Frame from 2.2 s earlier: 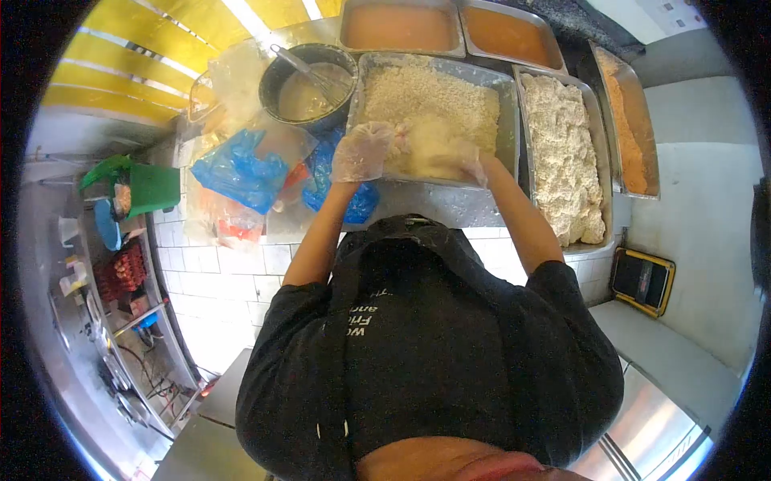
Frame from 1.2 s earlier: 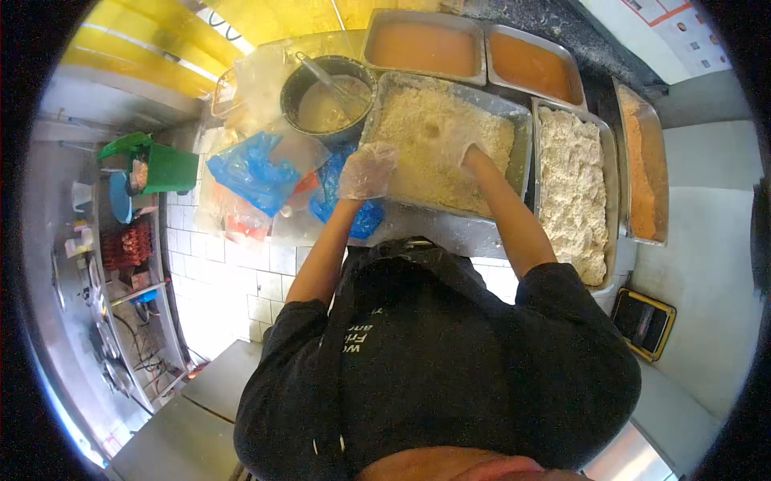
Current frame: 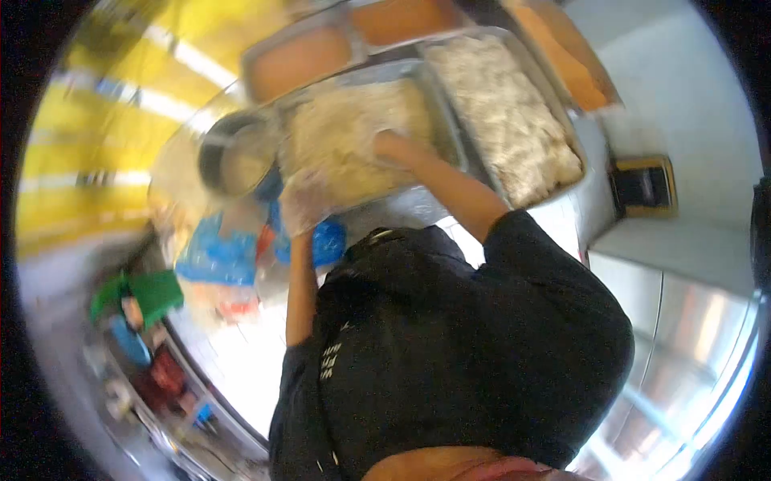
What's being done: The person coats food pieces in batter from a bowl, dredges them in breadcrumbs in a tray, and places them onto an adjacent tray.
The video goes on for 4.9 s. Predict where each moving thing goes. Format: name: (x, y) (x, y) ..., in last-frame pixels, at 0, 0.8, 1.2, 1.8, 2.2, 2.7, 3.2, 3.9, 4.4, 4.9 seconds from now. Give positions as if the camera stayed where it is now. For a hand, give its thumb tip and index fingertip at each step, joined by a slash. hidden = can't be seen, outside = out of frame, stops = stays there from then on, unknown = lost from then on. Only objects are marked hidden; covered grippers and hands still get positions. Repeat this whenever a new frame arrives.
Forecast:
coated chicken piece: hidden (554, 165) (549, 141) hidden hidden hidden hidden hidden hidden hidden
coated chicken piece: hidden hidden hidden hidden (249, 172) (236, 174) (227, 166) (340, 182) hidden hidden
left hand: (317, 184)/(319, 177) (318, 184)/(317, 177) (318, 181)/(320, 172) (260, 166)/(254, 165) (245, 176)/(249, 170) (239, 176)/(230, 172) (235, 171)/(234, 167) (326, 184)/(323, 178) (323, 180)/(320, 171) (319, 180)/(318, 177)
right hand: (349, 146)/(349, 137) (549, 163)/(556, 150) (551, 144)/(557, 145) (421, 167)/(419, 160) (402, 167)/(414, 158) (402, 161)/(419, 161) (396, 163)/(414, 147) (370, 173)/(380, 160) (358, 158)/(363, 147) (376, 139)/(383, 121)

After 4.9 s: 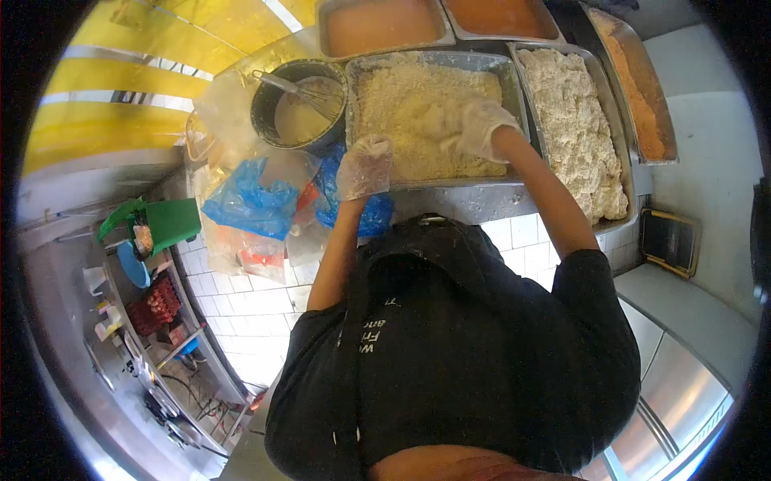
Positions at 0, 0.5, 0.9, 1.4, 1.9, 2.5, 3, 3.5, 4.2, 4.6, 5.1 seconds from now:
coated chicken piece: hidden hidden hidden hidden hidden (544, 123) (601, 207) (601, 195) hidden hidden hidden
coated chicken piece: hidden hidden hidden hidden hidden hidden hidden hidden (438, 146) (567, 146) (625, 198)
left hand: (385, 151)/(383, 148) (388, 153)/(382, 147) (379, 155)/(377, 151) (381, 155)/(379, 152) (382, 152)/(380, 152) (380, 157)/(380, 153) (377, 156)/(377, 154) (381, 157)/(380, 153) (377, 152)/(377, 143) (376, 145)/(378, 141) (369, 145)/(367, 139)
right hand: (453, 126)/(461, 110) (446, 132)/(445, 113) (455, 135)/(451, 122) (477, 144)/(477, 138) (445, 130)/(459, 124) (542, 126)/(548, 110) (607, 203)/(611, 198) (605, 171)/(605, 174) (458, 168)/(460, 166) (558, 159)/(553, 154) (626, 194)/(633, 185)

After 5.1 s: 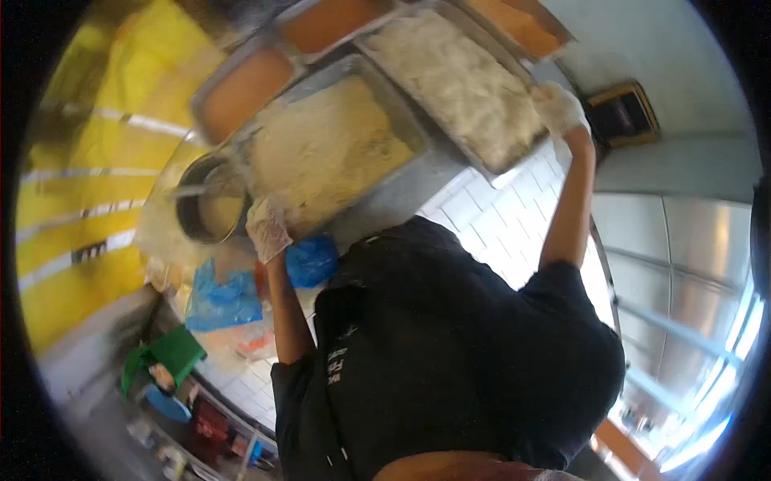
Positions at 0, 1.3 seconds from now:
left hand: (277, 204)/(274, 199) (223, 192)/(222, 189)
right hand: (532, 101)/(535, 89) (348, 172)/(366, 161)

